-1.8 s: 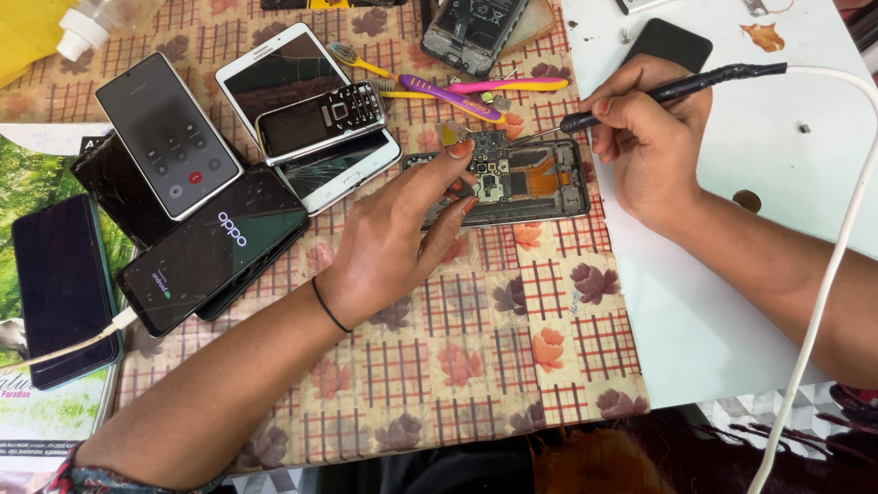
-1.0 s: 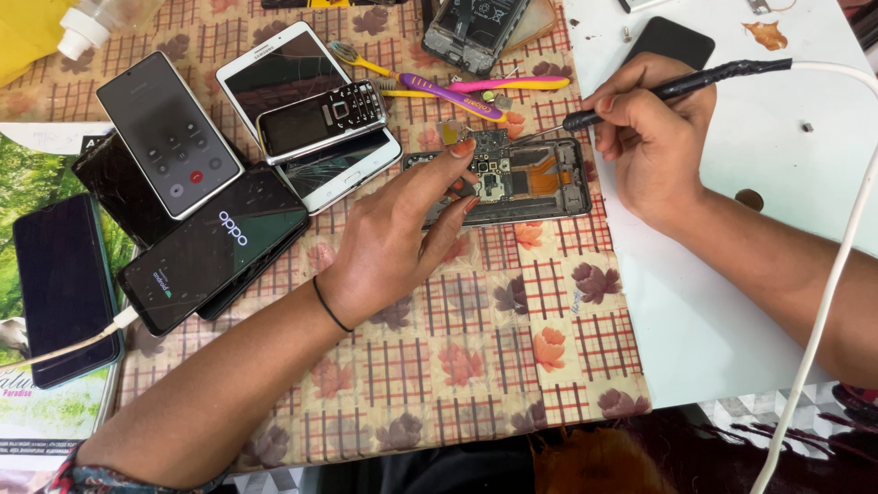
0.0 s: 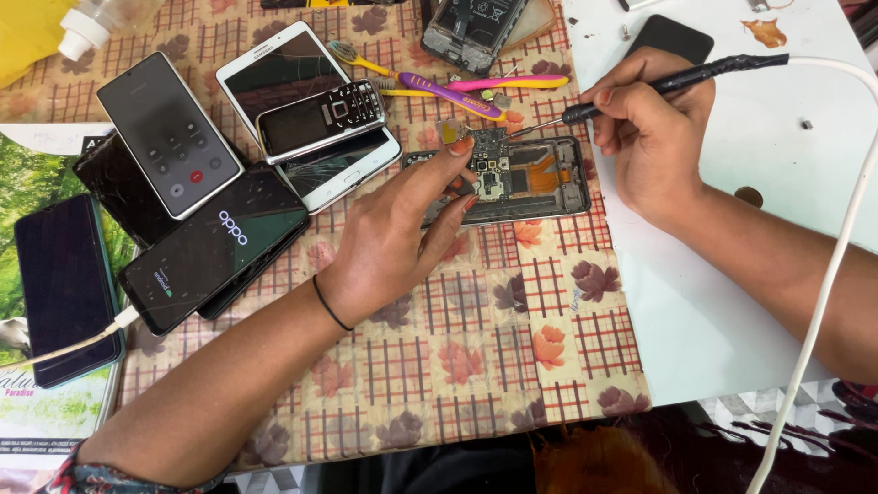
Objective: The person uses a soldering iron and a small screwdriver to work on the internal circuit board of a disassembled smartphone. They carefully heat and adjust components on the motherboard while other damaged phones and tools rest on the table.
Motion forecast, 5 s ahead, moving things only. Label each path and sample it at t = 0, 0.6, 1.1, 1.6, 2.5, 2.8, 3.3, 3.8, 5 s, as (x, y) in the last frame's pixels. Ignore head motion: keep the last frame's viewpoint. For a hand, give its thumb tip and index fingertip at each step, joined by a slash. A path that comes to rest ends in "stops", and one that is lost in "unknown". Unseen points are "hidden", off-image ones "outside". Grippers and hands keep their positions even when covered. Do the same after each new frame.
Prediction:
black soldering iron with white cord: (664, 85) (675, 83) (682, 79) (677, 80) (674, 82) (674, 83) stops
small black and orange screwdriver: hidden hidden (451, 175) (459, 173) hidden hidden hidden (442, 164) (413, 165)
left hand: (469, 208)/(463, 139) (466, 210)/(464, 141) (455, 196)/(438, 144) (454, 189)/(440, 164) (471, 205)/(480, 158) (471, 210)/(486, 162) (468, 207)/(472, 161) (442, 180)/(433, 118) (422, 176)/(408, 118)
right hand: (619, 94)/(607, 100) (630, 85)/(619, 95) (635, 73)/(627, 82) (631, 79)/(623, 84) (627, 80)/(620, 88) (627, 81)/(619, 88) (626, 83)/(620, 89) (628, 82)/(619, 97) (623, 92)/(614, 102)

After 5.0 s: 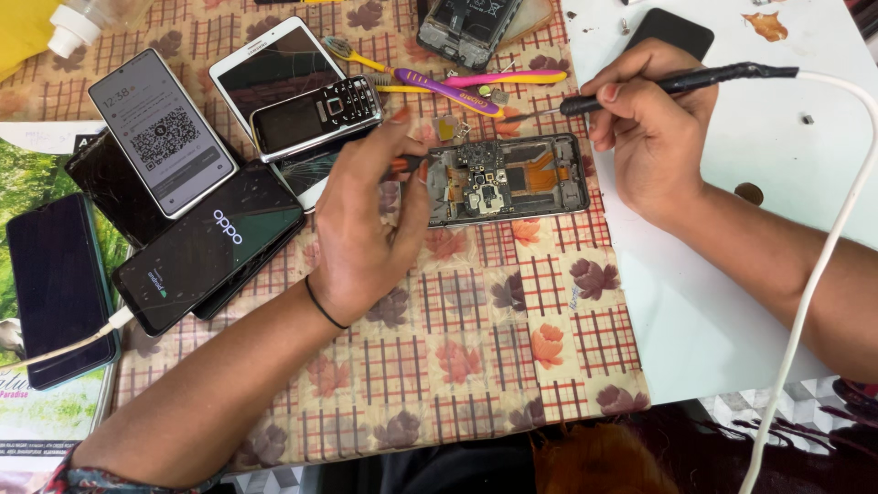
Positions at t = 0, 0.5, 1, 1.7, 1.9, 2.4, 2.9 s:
black soldering iron with white cord: (667, 85) (657, 88) (651, 92) (632, 103) stops
small black and orange screwdriver: (407, 163) (447, 209) (448, 193) stops
left hand: (417, 174)/(401, 116) (459, 226)/(442, 179) (457, 217)/(447, 143) stops
right hand: (619, 88)/(611, 98) (610, 95)/(601, 100) (603, 101)/(594, 105) (585, 117)/(570, 118) stops

